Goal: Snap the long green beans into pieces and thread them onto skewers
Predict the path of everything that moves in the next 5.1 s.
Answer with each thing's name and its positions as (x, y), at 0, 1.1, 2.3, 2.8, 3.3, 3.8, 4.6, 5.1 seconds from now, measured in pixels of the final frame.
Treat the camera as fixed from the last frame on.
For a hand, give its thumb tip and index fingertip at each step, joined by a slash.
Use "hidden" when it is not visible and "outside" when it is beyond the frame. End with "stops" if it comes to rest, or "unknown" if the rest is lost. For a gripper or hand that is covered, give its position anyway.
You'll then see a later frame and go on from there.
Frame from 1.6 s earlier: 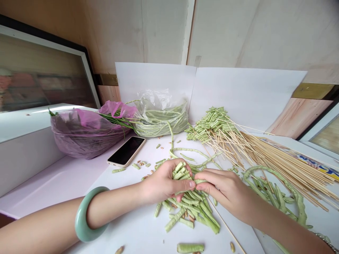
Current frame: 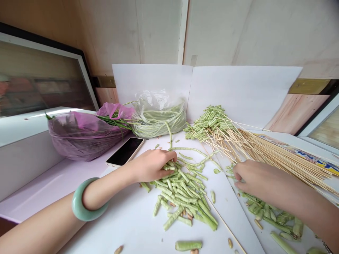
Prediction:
long green bean: (196, 150) (193, 166) (192, 184) (194, 189) (190, 190) (197, 191) (200, 190) (184, 174)
left hand: (173, 171)/(175, 164) (176, 168)/(176, 163) (203, 215)/(178, 215) (206, 236)/(175, 218) (200, 234)/(187, 241) (194, 167)/(180, 198) (209, 233)/(194, 194) (203, 192)/(195, 182)
right hand: (232, 172)/(252, 182) (209, 154)/(208, 153) (192, 211)/(205, 227) (187, 219)/(204, 232) (194, 233)/(214, 249) (197, 190)/(198, 190) (194, 186)/(197, 193) (208, 162)/(216, 171)

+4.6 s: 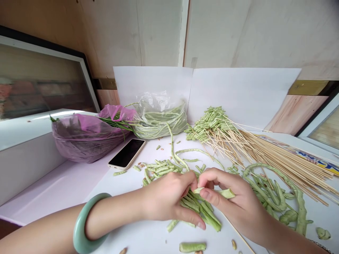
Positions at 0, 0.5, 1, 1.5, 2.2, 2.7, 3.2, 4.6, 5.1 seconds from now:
long green bean: (204, 190) (188, 175) (185, 177) (204, 183) (232, 177) (208, 181) (205, 186) (199, 192) (204, 197)
handful of snapped bean pieces: hidden hidden hidden hidden hidden (183, 173) (189, 188) (186, 185) (189, 190)
left hand: (213, 234)/(197, 195) (207, 192)/(198, 183) (198, 176)/(209, 178) (199, 185)/(199, 189) unknown
right hand: (197, 187)/(201, 194) (210, 163)/(218, 172) (205, 180)/(200, 161) (202, 185)/(206, 191) (223, 224)/(258, 237) (211, 182)/(191, 171) (201, 188)/(213, 189) (200, 192)/(198, 185) (191, 193)/(202, 191)

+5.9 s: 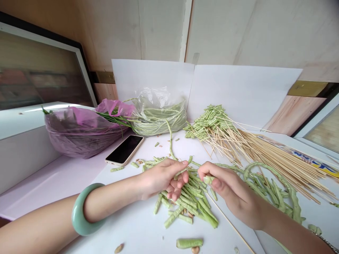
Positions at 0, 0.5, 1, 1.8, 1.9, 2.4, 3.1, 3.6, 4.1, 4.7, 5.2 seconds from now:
long green bean: (209, 180) (197, 189) (203, 194) (208, 182) (203, 187) (207, 185) (205, 192) (198, 177) (203, 188) (212, 215) (198, 176)
handful of snapped bean pieces: (180, 171) (182, 188) (187, 183) (184, 180) (184, 186) (185, 175) (180, 244) (176, 179) (185, 183) (180, 228) (179, 176)
left hand: (194, 161)/(187, 183) (199, 170)/(193, 193) (210, 199)/(187, 208) (195, 165)/(191, 188) (199, 171)/(194, 193) (205, 181)/(191, 194) outside/(159, 247) (193, 162)/(189, 179) (207, 192)/(188, 198) outside/(180, 248) (190, 161)/(188, 180)
right hand: (208, 178)/(207, 188) (190, 192)/(199, 192) (188, 201)/(209, 208) (200, 181)/(203, 178) (192, 191)/(205, 186) (190, 189)/(200, 185) (197, 239)/(239, 246) (203, 176)/(189, 180) (191, 190)/(196, 178) (212, 234)/(230, 235) (203, 180)/(184, 161)

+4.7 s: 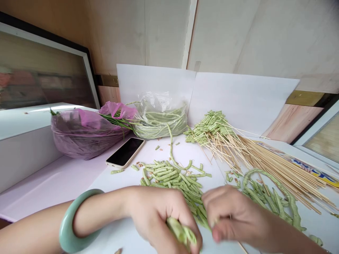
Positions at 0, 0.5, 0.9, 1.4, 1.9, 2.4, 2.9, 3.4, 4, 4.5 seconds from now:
long green bean: (213, 220) (199, 181) (207, 197) (202, 197) (213, 227) (199, 178) (204, 193) (205, 194) (206, 180) (206, 170)
handful of snapped bean pieces: (182, 232) (180, 180) (185, 186) (185, 188) (176, 241) (176, 176) (183, 179) (186, 184) (168, 240) (175, 175)
left hand: outside/(181, 253) (192, 166)/(189, 185) (207, 205)/(192, 204) (208, 209)/(189, 210) outside (190, 160)/(185, 180) (203, 180)/(189, 196) (209, 205)/(189, 207) outside (190, 162)/(187, 176)
right hand: (213, 239)/(231, 242) (204, 185)/(186, 166) (194, 199)/(196, 182) (192, 195)/(204, 208) (206, 238)/(237, 251) (204, 179)/(191, 168) (199, 188)/(197, 181) (196, 196)/(214, 208) outside (209, 173)/(193, 163)

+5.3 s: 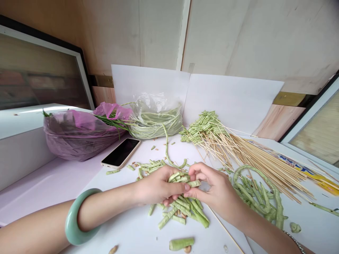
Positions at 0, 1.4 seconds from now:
handful of snapped bean pieces: (179, 179) (174, 186)
left hand: (196, 189)/(184, 194) (186, 189)/(178, 191)
right hand: (187, 187)/(191, 180) (199, 183)/(216, 202)

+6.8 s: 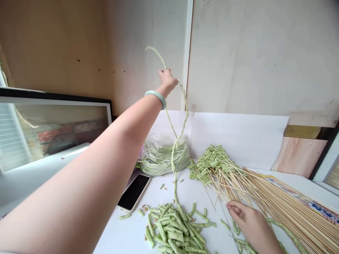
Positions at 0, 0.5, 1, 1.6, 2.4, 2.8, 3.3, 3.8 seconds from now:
long green bean: (161, 109) (166, 108) (214, 190) (202, 214) (175, 210) (175, 220) (177, 209) (180, 210)
long green bean: (181, 163) (192, 195) stops
right hand: (229, 207)/(227, 212) (232, 206)/(232, 211) (226, 208)/(217, 178) (250, 171)/(247, 187) (179, 210)/(179, 216) (175, 214)/(182, 229) unknown

